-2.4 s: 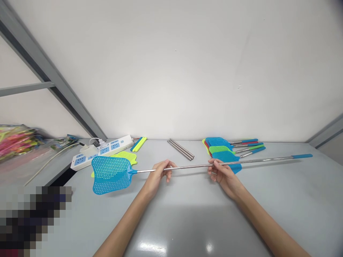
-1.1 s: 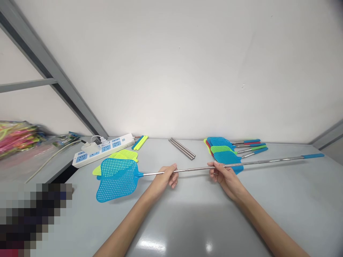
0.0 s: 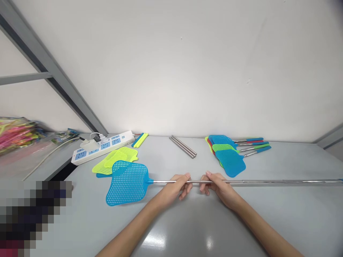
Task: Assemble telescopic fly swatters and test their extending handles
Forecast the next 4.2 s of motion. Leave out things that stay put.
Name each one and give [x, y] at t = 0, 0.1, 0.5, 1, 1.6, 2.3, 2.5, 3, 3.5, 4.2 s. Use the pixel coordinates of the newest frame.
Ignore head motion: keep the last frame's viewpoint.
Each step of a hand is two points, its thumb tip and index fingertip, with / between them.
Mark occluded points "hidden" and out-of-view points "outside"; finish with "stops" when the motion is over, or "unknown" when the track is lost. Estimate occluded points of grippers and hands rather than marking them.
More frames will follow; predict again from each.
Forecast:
blue telescopic fly swatter: [223, 181] [223, 181] [222, 180] [221, 179] [220, 179] [222, 182] [222, 182] [224, 184] [227, 187] [228, 185]
left hand: [190, 173]/[189, 194] [190, 173]/[190, 193] [191, 173]/[193, 194] [191, 172]/[193, 193] [190, 174]/[193, 195] [190, 178]/[190, 194] [191, 178]/[190, 194] [193, 180]/[190, 197] [194, 184]/[188, 205] [192, 178]/[192, 202]
right hand: [208, 173]/[202, 191] [208, 172]/[202, 191] [208, 172]/[203, 190] [207, 171]/[202, 189] [206, 173]/[202, 191] [205, 175]/[201, 194] [204, 175]/[202, 195] [203, 177]/[200, 199] [202, 178]/[201, 203] [204, 174]/[200, 203]

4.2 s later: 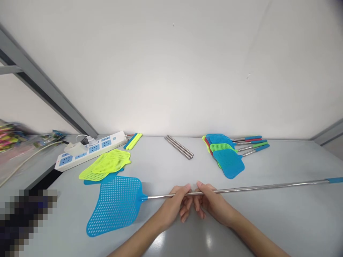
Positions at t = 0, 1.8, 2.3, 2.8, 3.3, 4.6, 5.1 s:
blue telescopic fly swatter: [227, 191] [236, 194] [233, 193] [227, 182] [226, 184] [230, 194] [226, 191]
left hand: [189, 184]/[188, 211] [187, 191]/[190, 221] [171, 179]/[177, 198] [168, 175]/[171, 194] [175, 177]/[173, 197] [182, 178]/[183, 199] [167, 168]/[173, 187]
right hand: [202, 179]/[198, 211] [200, 184]/[198, 226] [198, 181]/[191, 211] [209, 171]/[207, 193] [206, 175]/[205, 202] [200, 181]/[188, 204] [200, 178]/[194, 206]

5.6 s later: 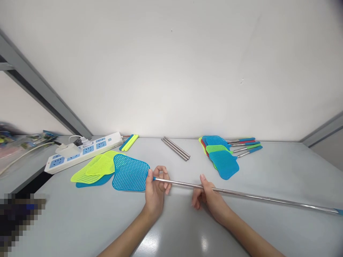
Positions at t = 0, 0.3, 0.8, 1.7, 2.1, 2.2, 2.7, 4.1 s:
blue telescopic fly swatter: [223, 191] [225, 194] [229, 195] [235, 190] [242, 195] [241, 192] [243, 192] [227, 187]
left hand: [150, 168]/[165, 173] [145, 168]/[159, 169] [153, 173]/[162, 184] [161, 185]/[173, 201] [165, 187]/[178, 205] [166, 187]/[178, 205] [170, 188]/[183, 209] [148, 176]/[162, 188]
right hand: [201, 175]/[193, 205] [197, 177]/[192, 204] [199, 179]/[191, 208] [201, 179]/[191, 211] [197, 183]/[187, 216] [197, 182]/[187, 215] [196, 183]/[183, 208] [202, 174]/[206, 192]

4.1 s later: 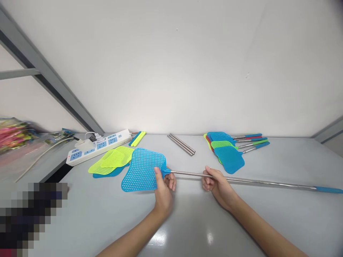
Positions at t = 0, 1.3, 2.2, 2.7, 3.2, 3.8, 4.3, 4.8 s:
blue telescopic fly swatter: [232, 178] [236, 176] [234, 178] [233, 177] [235, 178] [234, 173] [235, 169] [233, 169]
left hand: [157, 167]/[170, 179] [174, 165]/[178, 179] [171, 162]/[174, 176] [169, 163]/[173, 176] [169, 162]/[172, 176] [167, 161]/[169, 175] stops
right hand: [207, 167]/[211, 184] [210, 166]/[203, 181] [208, 165]/[199, 177] [208, 165]/[200, 178] [210, 163]/[208, 179] [216, 160]/[219, 177] [223, 157]/[225, 173] [223, 157]/[225, 171]

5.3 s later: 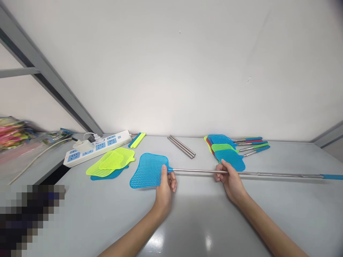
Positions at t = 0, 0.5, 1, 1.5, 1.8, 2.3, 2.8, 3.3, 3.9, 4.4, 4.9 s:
blue telescopic fly swatter: [235, 173] [239, 174] [240, 176] [241, 178] [241, 178] [239, 178] [236, 176] [236, 177] [237, 180] [241, 182] [243, 182]
left hand: [166, 166]/[174, 181] [169, 166]/[179, 182] [171, 169]/[180, 187] [172, 170]/[182, 189] [173, 171]/[182, 190] [171, 170]/[181, 188] [172, 168]/[182, 186] [169, 168]/[181, 181] [172, 165]/[177, 178] [176, 169]/[182, 183] [176, 171]/[185, 182]
right hand: [222, 160]/[221, 175] [222, 162]/[227, 184] [219, 164]/[223, 188] [218, 165]/[220, 188] [218, 166]/[218, 189] [216, 166]/[215, 187] [214, 165]/[213, 181] [214, 165]/[212, 181] [213, 168]/[215, 192] [213, 169]/[214, 195] [213, 170]/[212, 196]

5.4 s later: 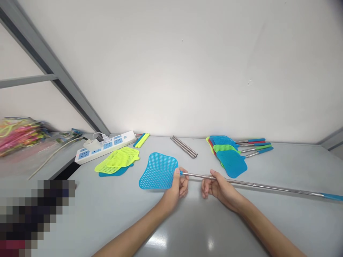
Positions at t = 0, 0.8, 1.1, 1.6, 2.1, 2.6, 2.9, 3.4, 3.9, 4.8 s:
blue telescopic fly swatter: [242, 183] [238, 181] [239, 181] [233, 181] [235, 181] [235, 180] [238, 181] [234, 174] [239, 177] [239, 181]
left hand: [178, 168]/[187, 177] [177, 166]/[186, 179] [176, 166]/[186, 180] [174, 167]/[185, 181] [175, 167]/[186, 181] [174, 167]/[186, 180] [173, 167]/[184, 182] [169, 163]/[178, 176] [179, 167]/[182, 182] [182, 176]/[190, 193]
right hand: [211, 169]/[208, 192] [210, 168]/[209, 182] [209, 170]/[209, 183] [207, 172]/[206, 183] [208, 171]/[206, 180] [211, 168]/[205, 179] [214, 165]/[206, 179] [219, 163]/[222, 178] [219, 167]/[225, 188] [212, 171]/[214, 194]

